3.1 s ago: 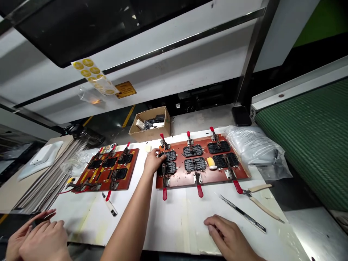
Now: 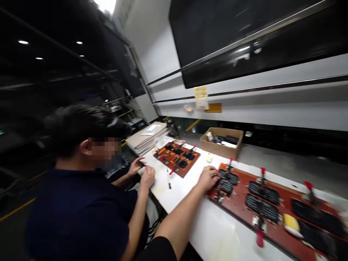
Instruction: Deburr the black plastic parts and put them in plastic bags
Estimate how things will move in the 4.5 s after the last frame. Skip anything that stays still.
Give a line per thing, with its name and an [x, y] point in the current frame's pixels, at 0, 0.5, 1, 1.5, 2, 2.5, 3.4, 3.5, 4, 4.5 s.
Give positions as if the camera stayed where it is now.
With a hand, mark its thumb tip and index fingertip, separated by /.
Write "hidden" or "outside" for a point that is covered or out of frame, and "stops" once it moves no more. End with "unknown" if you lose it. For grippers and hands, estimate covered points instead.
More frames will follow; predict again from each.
black plastic part: [225, 187] outside outside [222, 257] [207, 252] [208, 252] [210, 209] [196, 179] [202, 143] [221, 258]
left hand: [219, 172]/[217, 172] [228, 256]/[232, 255] outside [219, 259]/[225, 229] [205, 245]/[207, 215] [209, 246]/[214, 228] [220, 224]/[208, 188] [212, 186]/[199, 159] [204, 142]/[208, 142] outside/[229, 244]

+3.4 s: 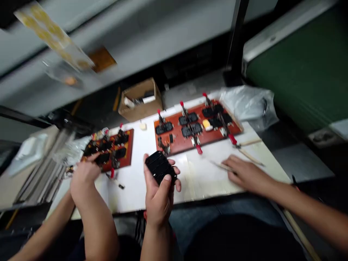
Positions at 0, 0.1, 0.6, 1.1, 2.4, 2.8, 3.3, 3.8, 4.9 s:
black plastic part: [160, 168] [121, 158] [83, 107] [187, 191] [194, 192] [198, 197] [195, 193] [198, 189] [207, 200]
slim metal utility knife: [224, 167] [218, 173] [226, 167] [201, 201] [200, 198] [207, 171] [216, 173] [213, 181] [212, 161]
left hand: [168, 174]/[143, 155] [139, 150]/[106, 133] [80, 103]/[102, 103] [197, 202]/[185, 178] [203, 205]/[193, 179] [208, 211]/[198, 182] [206, 206]/[189, 175] [204, 199]/[198, 176] [210, 213]/[208, 184]
right hand: [230, 170]/[221, 165] [225, 175]/[215, 171] [227, 173]/[218, 173] [209, 205]/[193, 196] [207, 202]/[197, 193] [206, 176]/[204, 173] [204, 181]/[209, 180] [202, 186]/[205, 188] [216, 164]/[209, 158]

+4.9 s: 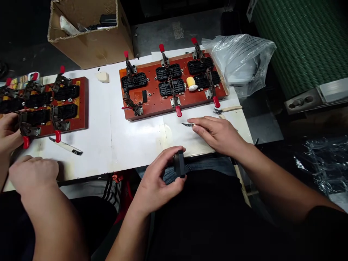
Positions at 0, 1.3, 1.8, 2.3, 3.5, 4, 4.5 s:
black plastic part: [180, 164] [167, 144] [171, 142] [174, 142] stops
slim metal utility knife: [191, 125] [214, 130] stops
small yellow and white bottle: [192, 84] [188, 85] [180, 142] [185, 149] [181, 133] [180, 129] [182, 138]
left hand: [182, 176]/[183, 148] [173, 163]/[170, 133] [177, 154]/[168, 129] [180, 152]/[171, 131] stops
right hand: [196, 128]/[189, 122] [184, 85]/[188, 83] [184, 147]/[175, 141] [183, 149]/[175, 144] [179, 135]/[176, 133] [177, 133]/[176, 131] [181, 141]/[178, 138]

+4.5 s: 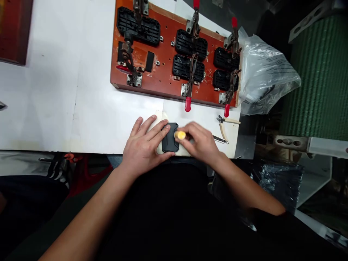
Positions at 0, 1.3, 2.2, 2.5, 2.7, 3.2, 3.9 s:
black plastic part: [170, 137] [171, 138] [174, 148] [130, 189] [120, 189] [92, 187] [210, 186]
small yellow and white bottle: [180, 136] [210, 66] [212, 72] stops
orange air blow gun: [227, 164] [227, 164] [230, 166] [219, 191] [182, 182] [171, 183] [233, 167]
left hand: [172, 150]/[172, 126] [168, 149]/[170, 126] [178, 162]/[176, 128] [141, 194]/[123, 168] [130, 194]/[115, 171] [83, 186]/[104, 169] [207, 184]/[215, 166]
right hand: [179, 140]/[178, 135] [208, 66]/[216, 59] [222, 162]/[222, 160] [202, 191]/[203, 180] [178, 185]/[186, 169] [166, 188]/[175, 174] [228, 168]/[228, 159]

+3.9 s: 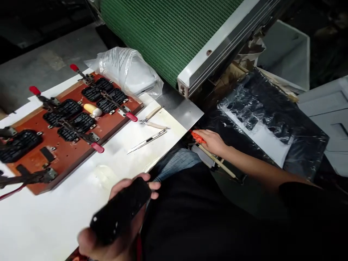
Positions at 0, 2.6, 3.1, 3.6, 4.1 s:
black plastic part: [121, 210] hidden hidden [87, 202] [101, 191]
orange air blow gun: [198, 138] [190, 140] stops
small clear plastic bag: hidden hidden hidden [137, 72] [128, 115]

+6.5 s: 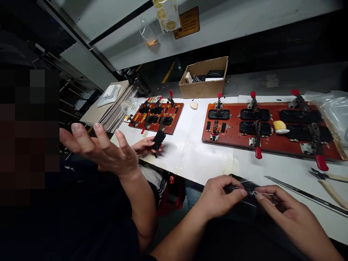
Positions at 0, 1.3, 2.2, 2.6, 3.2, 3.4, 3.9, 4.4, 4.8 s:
black plastic part: [235, 186] [231, 178] [237, 173] [236, 174] [242, 171] [225, 159] [237, 172] [230, 165] [227, 162]
small clear plastic bag: [248, 197] [249, 200] [242, 197] [244, 200] [244, 205] [243, 193] [242, 182] [246, 179] [245, 173]
left hand: [249, 194]/[244, 189] [236, 184]/[237, 186] [236, 181]/[240, 183] [237, 179]/[232, 188] [240, 182]/[241, 186] [227, 174]/[226, 167] [240, 184]/[239, 179] [234, 176]/[235, 175] [231, 173]/[231, 171]
right hand: [255, 197]/[256, 192] [244, 186]/[242, 189] [241, 191]/[237, 182] [239, 188]/[235, 181] [244, 184]/[242, 192] [251, 182]/[252, 183] [247, 183]/[245, 182] [251, 180]/[254, 179] [251, 177]/[256, 174]

